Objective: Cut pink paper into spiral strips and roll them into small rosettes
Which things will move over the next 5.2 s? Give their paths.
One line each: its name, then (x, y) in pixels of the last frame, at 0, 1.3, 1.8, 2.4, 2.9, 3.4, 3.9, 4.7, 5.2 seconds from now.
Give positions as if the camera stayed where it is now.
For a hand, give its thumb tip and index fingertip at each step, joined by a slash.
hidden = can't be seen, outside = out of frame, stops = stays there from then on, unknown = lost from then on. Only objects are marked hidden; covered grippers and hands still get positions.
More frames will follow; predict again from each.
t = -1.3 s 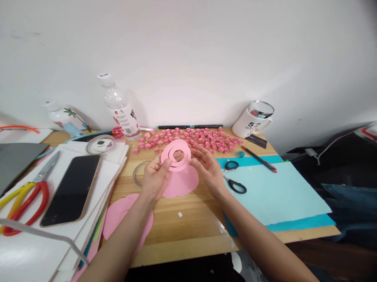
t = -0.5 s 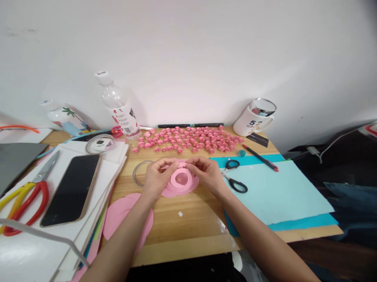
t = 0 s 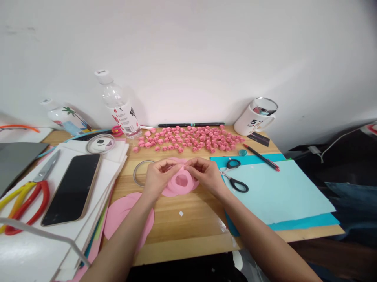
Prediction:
left hand: (182, 167)/(180, 166) (186, 167)/(182, 170) (181, 165)/(179, 169) (181, 165)/(179, 168) (182, 165)/(179, 168) (182, 166)/(180, 169) (182, 164)/(180, 167) (184, 167)/(182, 169) (186, 168)/(188, 170)
right hand: (184, 169)/(185, 168) (184, 172)/(183, 168) (187, 168)/(184, 165) (188, 167)/(184, 164) (187, 167)/(184, 165) (186, 166)/(186, 167) (187, 169)/(187, 158) (188, 168)/(190, 158) (187, 172)/(191, 163)

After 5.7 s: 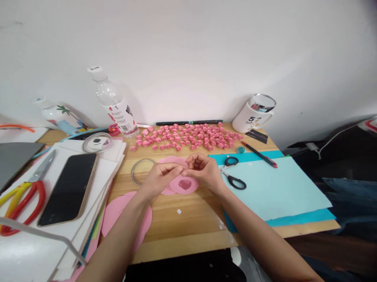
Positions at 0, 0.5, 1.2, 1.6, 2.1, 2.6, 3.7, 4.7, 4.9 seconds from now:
pink paper spiral strip: (184, 183) (182, 197) (181, 181) (184, 175) (183, 175) (185, 176) (186, 174) (185, 177) (184, 177)
left hand: (183, 169)/(186, 176) (189, 182)/(183, 193) (184, 167)/(186, 171) (180, 163)/(184, 168) (179, 163)/(182, 165) (178, 161)/(179, 171) (176, 161)/(178, 164) (178, 162)/(176, 170) (176, 161)/(175, 170)
right hand: (182, 175)/(188, 163) (176, 196)/(178, 170) (183, 169)/(180, 164) (188, 160)/(186, 156) (188, 161)/(190, 155) (191, 158)/(193, 159) (192, 157)/(195, 157) (190, 160)/(191, 160) (189, 161)/(190, 159)

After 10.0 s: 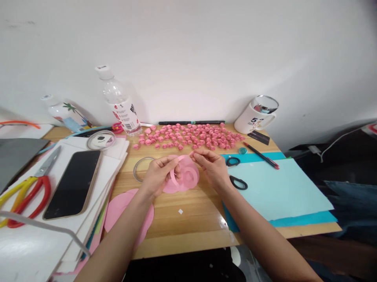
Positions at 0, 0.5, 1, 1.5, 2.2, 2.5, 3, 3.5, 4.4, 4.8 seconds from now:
left hand: (180, 161)/(180, 168) (180, 160)/(180, 168) (180, 161)/(179, 168) (179, 159)/(179, 169) (179, 160)/(179, 167) (177, 158)/(178, 157) (177, 157)/(177, 159) (181, 160)/(179, 170) stops

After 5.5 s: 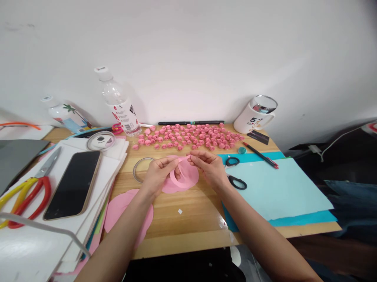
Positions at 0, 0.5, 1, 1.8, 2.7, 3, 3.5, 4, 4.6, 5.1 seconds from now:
left hand: (179, 160)/(179, 172) (180, 161)/(180, 173) (180, 161)/(180, 171) (179, 161)/(183, 159) (180, 161)/(183, 159) (180, 161)/(182, 159) (180, 161)/(182, 159) (180, 160)/(182, 160) (180, 160)/(180, 168) (179, 160)/(183, 162)

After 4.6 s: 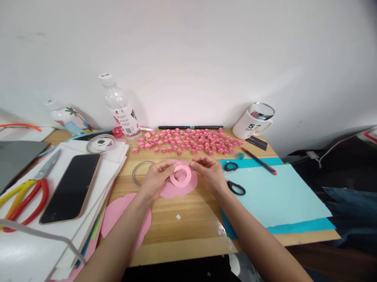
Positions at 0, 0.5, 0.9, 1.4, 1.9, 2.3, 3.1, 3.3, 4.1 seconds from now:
left hand: (180, 165)/(180, 172) (179, 165)/(183, 167) (179, 165)/(182, 164) (180, 166)/(178, 175) (180, 166)/(178, 174) (180, 167)/(179, 174) (182, 168)/(181, 174) (184, 170)/(185, 168) (186, 173)/(188, 169)

